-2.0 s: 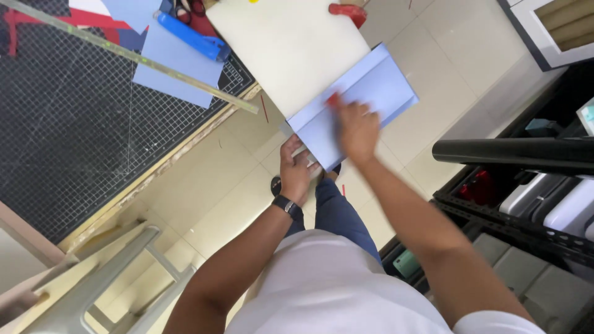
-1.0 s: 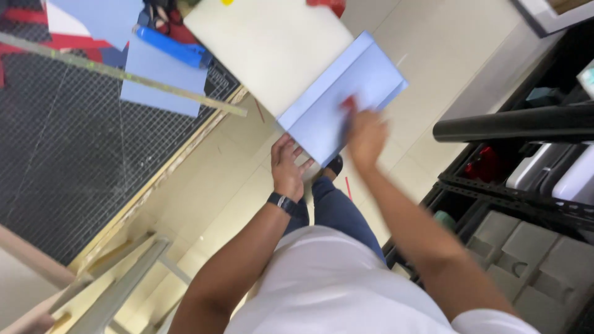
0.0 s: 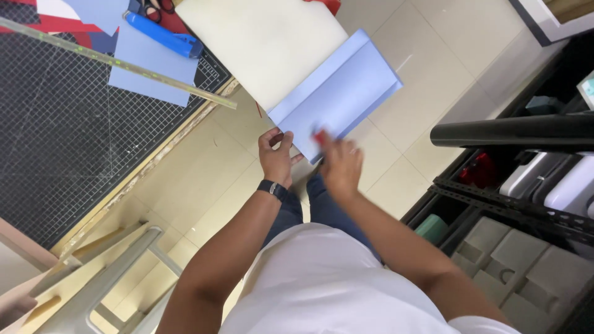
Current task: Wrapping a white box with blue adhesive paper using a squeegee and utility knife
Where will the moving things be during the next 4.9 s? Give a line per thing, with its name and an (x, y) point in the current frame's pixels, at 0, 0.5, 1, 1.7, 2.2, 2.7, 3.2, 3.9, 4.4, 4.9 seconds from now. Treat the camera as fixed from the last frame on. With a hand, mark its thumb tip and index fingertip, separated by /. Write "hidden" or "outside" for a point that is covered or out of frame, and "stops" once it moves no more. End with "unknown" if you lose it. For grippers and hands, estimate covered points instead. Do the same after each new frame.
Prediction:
red squeegee: (321, 138) (299, 153) (277, 121) (384, 63) (375, 77) (306, 93) (336, 85) (379, 72) (429, 57) (442, 80)
left hand: (290, 132)/(277, 130) (282, 125)/(278, 130) (262, 129)/(277, 129) (275, 132)/(277, 128) (285, 128)/(277, 128) (272, 125)/(277, 129) (265, 122)/(280, 126) (278, 121)/(276, 128) (322, 129)/(298, 114) (387, 102)/(388, 92)
right hand: (327, 157)/(323, 132) (313, 161)/(299, 144) (287, 120)/(275, 117) (387, 75)/(396, 46) (382, 93)/(384, 80) (319, 110)/(312, 92) (308, 142)/(292, 122) (387, 85)/(387, 62) (426, 69)/(443, 40) (439, 82)/(449, 61)

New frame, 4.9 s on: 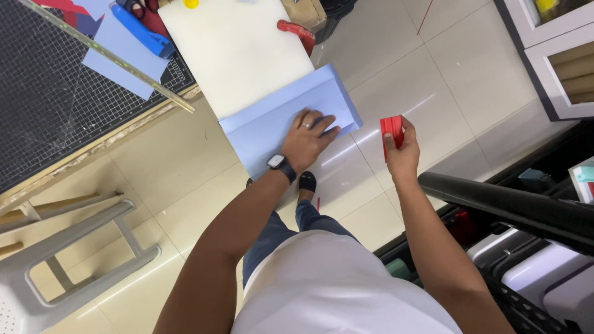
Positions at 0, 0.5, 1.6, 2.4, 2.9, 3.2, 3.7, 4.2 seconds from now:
box wrapped in blue paper: (288, 121) (289, 118) (285, 120) (280, 122) (283, 117) (280, 121) (267, 131) (297, 157)
red squeegee: (392, 132) (384, 125) (391, 136) (302, 171) (245, 166) (383, 105) (240, 67) (240, 67)
left hand: (335, 140)/(338, 131) (277, 169)/(281, 159) (342, 137)/(344, 102) (270, 166)/(231, 146) (264, 161)/(223, 144) (269, 168)/(219, 144) (234, 163)/(221, 145) (221, 173)/(232, 167)
right hand: (387, 133)/(401, 116) (380, 127)/(392, 110) (388, 136)/(398, 117) (307, 176)/(294, 150) (254, 173)/(239, 156) (380, 113)/(390, 91) (274, 40)/(271, 19) (338, 119)/(339, 116)

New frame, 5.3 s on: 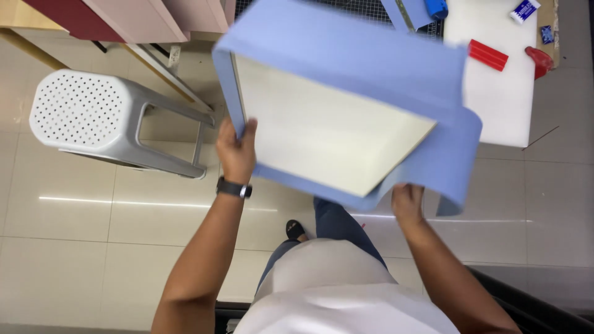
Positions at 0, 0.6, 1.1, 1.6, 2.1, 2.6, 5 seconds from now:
box wrapped in blue paper: (343, 102) outside outside outside outside outside hidden
metal square ruler: (406, 15) (405, 9) (405, 5) (409, 3) outside outside (371, 34)
long blue paper offcut: (450, 162) outside outside outside outside outside outside
left hand: (252, 121)/(249, 120) outside outside (242, 1)/outside outside outside unknown
right hand: (407, 187)/(404, 180) (392, 4)/outside (406, 11)/(415, 4) (418, 31)/(423, 14) outside outside (371, 74)/(378, 47)

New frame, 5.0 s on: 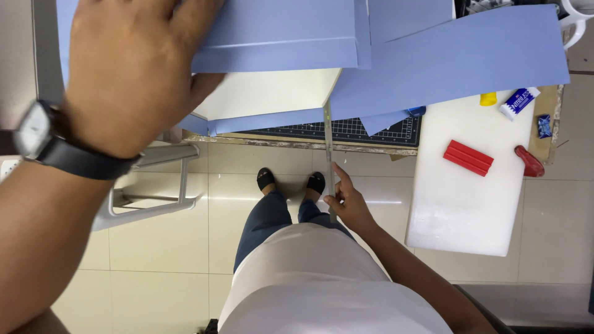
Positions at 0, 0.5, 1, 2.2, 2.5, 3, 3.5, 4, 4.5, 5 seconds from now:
box wrapped in blue paper: hidden (221, 48) (255, 56) stops
metal square ruler: (329, 148) (334, 145) (324, 61) (322, 97) (321, 98) (320, 101) (320, 96) (319, 93) (319, 76) (317, 77)
blue utility knife: (415, 111) (415, 111) hidden hidden hidden (432, 149) (376, 70) (365, 65) (356, 37) (348, 81)
right hand: (327, 198)/(336, 164) (342, 169)/(352, 144) (332, 85)/(331, 74) (409, 114)/(414, 110) (402, 112)/(403, 101) (410, 181)/(428, 169) (346, 113)/(359, 91) (334, 98)/(343, 98) (328, 91)/(335, 69) (328, 135)/(327, 89)

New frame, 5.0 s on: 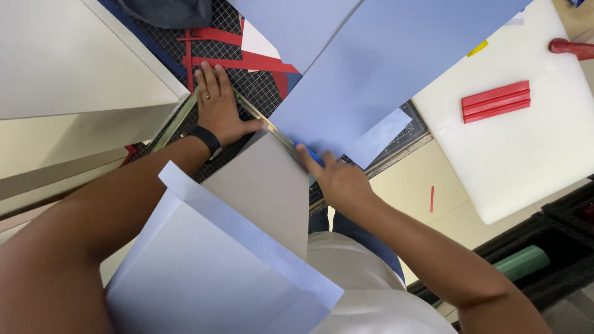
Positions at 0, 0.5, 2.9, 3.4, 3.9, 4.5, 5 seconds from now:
box wrapped in blue paper: (223, 249) (223, 249) (223, 249) (223, 249) (180, 225) (182, 235) (191, 225)
metal square ruler: (283, 139) (300, 155) (343, 249) (343, 249) (343, 249) (359, 198) (400, 216)
blue utility knife: (313, 155) (358, 192) hidden outside outside (408, 152) (369, 174)
long blue paper offcut: (390, 65) (390, 65) hidden outside outside (341, 14) (341, 14)
left hand: (266, 125)/(217, 65) (266, 124)/(216, 65) (308, 259)/(300, 233) (305, 257)/(292, 232) (295, 211)/(292, 201) (312, 182)/(307, 177) (315, 174)/(310, 172)
right hand: (334, 182)/(300, 148) (373, 217)/(365, 188) unknown

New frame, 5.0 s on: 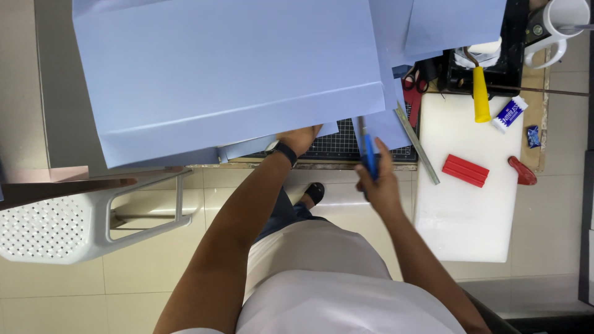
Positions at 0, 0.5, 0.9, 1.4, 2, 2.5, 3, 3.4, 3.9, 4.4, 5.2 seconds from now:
box wrapped in blue paper: (232, 79) (236, 78) (236, 78) (234, 82) (259, 73) (302, 87) (252, 62) (254, 62) (252, 65) (260, 67) (258, 88)
blue utility knife: (369, 154) (340, 141) (339, 140) (340, 146) (403, 148) (318, 166) (302, 166) (285, 159) (285, 160) (279, 154) (386, 117)
left hand: (336, 126)/(326, 129) (336, 124)/(324, 130) (337, 125)/(322, 132) (339, 125)/(321, 134) (346, 132)/(337, 118) (285, 169)/(252, 136) (273, 125)/(179, 85) (276, 125)/(185, 86) (275, 126)/(185, 88) (276, 128)/(187, 88) (274, 130)/(177, 94)
right hand: (359, 165)/(376, 144) (341, 169)/(342, 140) (340, 168)/(342, 138) (342, 177)/(342, 146) (385, 157)/(399, 139) (324, 137)/(335, 124) (301, 177)/(299, 149) (297, 177)/(285, 156) (295, 177)/(284, 154) (298, 179)/(279, 153) (388, 144)/(389, 98)

